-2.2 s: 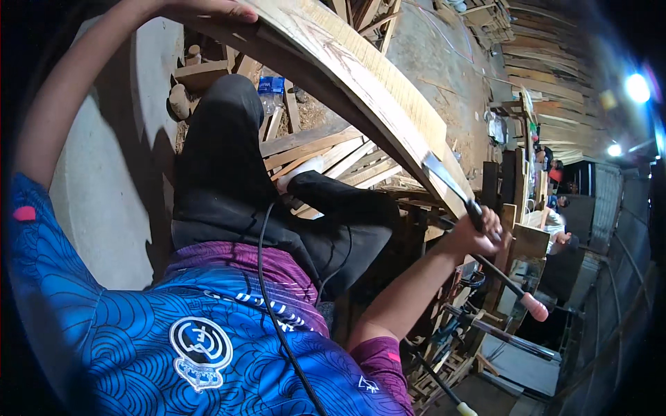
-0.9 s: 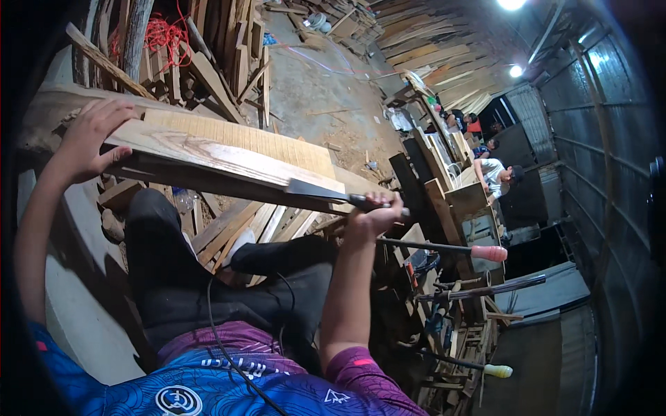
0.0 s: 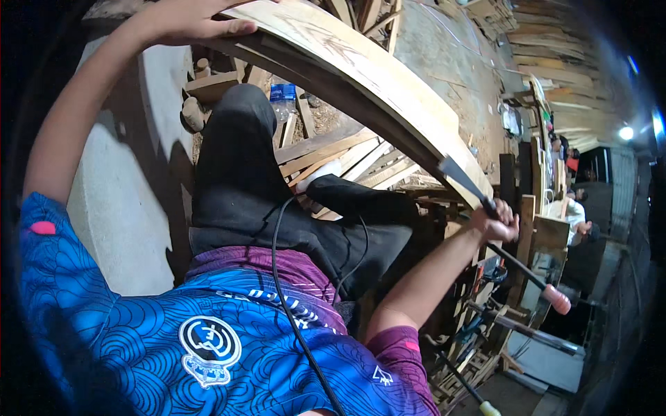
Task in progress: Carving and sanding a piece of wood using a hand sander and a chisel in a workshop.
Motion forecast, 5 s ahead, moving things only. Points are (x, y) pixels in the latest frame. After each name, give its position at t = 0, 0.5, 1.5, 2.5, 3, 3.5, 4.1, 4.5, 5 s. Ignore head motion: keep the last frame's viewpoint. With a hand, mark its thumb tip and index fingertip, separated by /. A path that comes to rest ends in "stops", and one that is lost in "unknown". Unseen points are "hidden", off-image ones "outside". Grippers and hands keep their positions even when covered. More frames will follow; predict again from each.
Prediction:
wide chisel with dark wooden handle: (476, 191) (486, 189) (457, 155) (470, 169) (479, 178) (476, 170) (449, 128) (480, 175) (471, 159)
wood piece with bark edge: (362, 75) (372, 69) (354, 65) (362, 60) (363, 59) (367, 58) (359, 54) (360, 50) (363, 58)
right hand: (520, 218)/(508, 224) (525, 222)/(515, 224) (500, 170)/(492, 177) (510, 188)/(502, 195) (516, 202)/(507, 208) (513, 200)/(504, 204) (498, 154)/(492, 159) (518, 200)/(510, 206) (512, 185)/(502, 188)

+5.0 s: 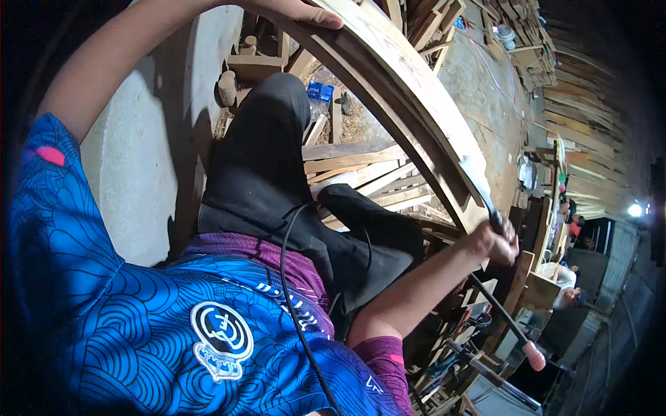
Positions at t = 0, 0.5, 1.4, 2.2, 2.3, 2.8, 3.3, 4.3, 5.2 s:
wide chisel with dark wooden handle: (487, 202) (495, 217) (490, 181) (500, 216) (499, 223) (489, 214) (489, 193) (493, 200) (478, 166)
wood piece with bark edge: (416, 83) (411, 74) (414, 93) (409, 62) (410, 61) (401, 68) (398, 76) (402, 81) (388, 71)
left hand: (328, 23)/outside (340, 34)/outside (323, 24)/outside (332, 11)/outside (344, 8)/outside outside (305, 28)/(341, 0) (318, 32)/(347, 1) (309, 31)/outside
right hand: (520, 234)/(509, 235) (523, 247)/(515, 250) (530, 207)/(523, 211) (540, 266)/(526, 263) (536, 274)/(523, 270) (539, 273)/(525, 257) (534, 247)/(524, 240) (529, 261)/(519, 247) (524, 231)/(511, 219)

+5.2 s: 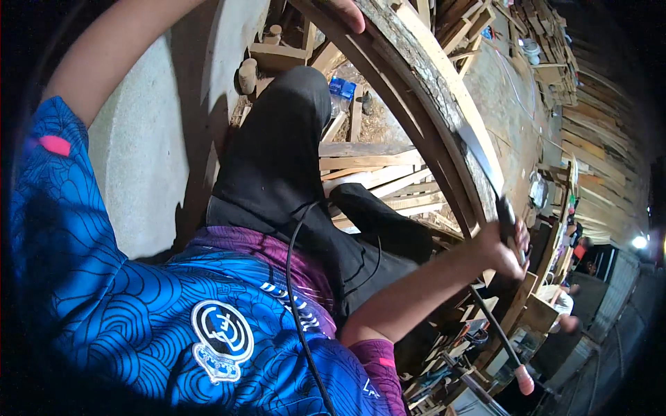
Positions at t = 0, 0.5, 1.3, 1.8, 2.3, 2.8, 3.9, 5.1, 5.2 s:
wide chisel with dark wooden handle: (496, 192) (495, 200) (509, 248) (502, 234) (484, 224) (500, 230) (499, 226) (494, 214) (499, 224)
wood piece with bark edge: (432, 88) (432, 86) (444, 91) (450, 84) (442, 88) (436, 69) (429, 72) (444, 78) (441, 72)
left hand: (357, 32)/outside (352, 29)/outside outside/(401, 0) outside (335, 11)/outside (346, 8)/outside (369, 34)/(388, 3) (353, 38)/(388, 4) (357, 37)/(393, 3)
right hand: (530, 264)/(520, 250) (524, 268)/(518, 255) (520, 312)/(517, 301) (513, 294)/(508, 283) (518, 283)/(509, 275) (517, 287)/(514, 277) (530, 281)/(519, 273) (525, 270)/(518, 257) (528, 282)/(521, 271)

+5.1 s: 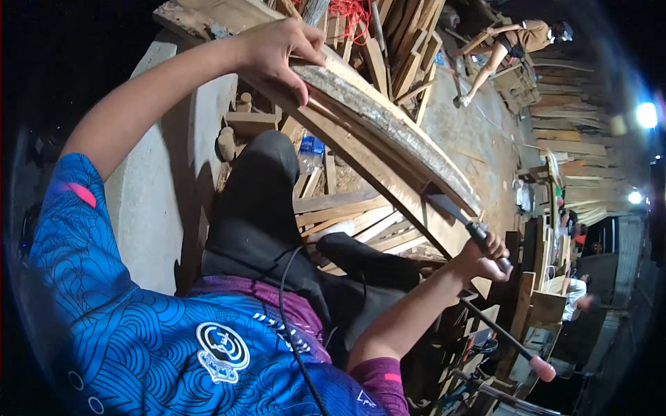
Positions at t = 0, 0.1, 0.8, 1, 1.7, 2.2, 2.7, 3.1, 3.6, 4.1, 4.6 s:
wide chisel with dark wooden handle: (468, 226) (474, 233) (448, 208) (447, 208) (375, 28) (338, 46) (325, 52) (319, 51) (316, 56) (305, 52) (308, 52)
wood piece with bark edge: (377, 116) (373, 112) (365, 114) (368, 116) (326, 113) (363, 107) (361, 114) (350, 103) (347, 105) (347, 103) (354, 108)
left hand: (298, 102)/(322, 66) (301, 101)/(325, 64) (308, 100)/(326, 65) (316, 104)/(320, 67) (361, 44)/(369, 18) (333, 49)/(334, 41) (317, 62)/(316, 52) (310, 68)/(314, 55) (308, 71)/(312, 60) (296, 59)/(306, 50) (289, 61)/(303, 50)
right hand: (513, 267)/(501, 258) (519, 277)/(508, 269) (505, 242)/(492, 237) (504, 244)/(493, 237) (512, 65)/(457, 5) (527, 175)/(524, 147) (489, 217)/(499, 213) (535, 218)/(539, 207) (529, 254)/(529, 229) (552, 267)/(539, 248) (551, 243)/(549, 231)

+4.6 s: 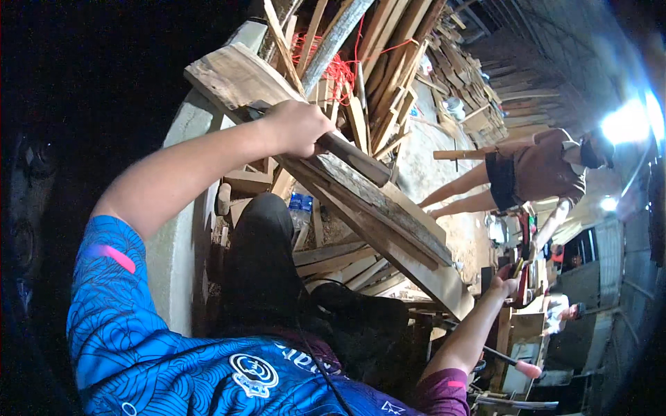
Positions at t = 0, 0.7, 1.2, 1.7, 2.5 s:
round black and yellow sanding pad: (515, 272) (414, 216) (412, 233) (449, 241) (460, 270)
right hand: (520, 269)/(517, 260) (411, 219)/(415, 207) (414, 238)/(415, 228) (456, 248)/(450, 231) (470, 267)/(469, 264)

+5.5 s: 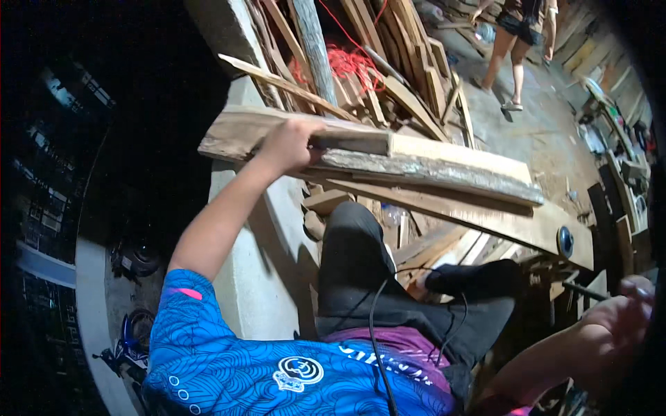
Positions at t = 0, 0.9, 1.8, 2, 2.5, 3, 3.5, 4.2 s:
wide chisel with dark wooden handle: (315, 139) (307, 144) (428, 212) (480, 247) (498, 235) (495, 222) (457, 234) (463, 214)
wood piece with bark edge: (401, 168) (417, 165) (405, 168) (394, 169) (383, 163) (390, 171) (389, 185) (387, 184)
left hand: (319, 148)/(323, 131) (307, 144)/(303, 136) (338, 159)/(331, 115) (351, 176)/(344, 143) (365, 177)/(354, 143) (362, 185)/(354, 152) (350, 202)/(366, 166) (354, 202)/(365, 167)
right hand: (612, 306)/(614, 289) (437, 284)/(439, 241) (437, 259)/(447, 226) (484, 297)/(498, 274) (511, 273)/(521, 255) (497, 277)/(511, 247) (436, 225)/(448, 234) (453, 187)/(461, 199)

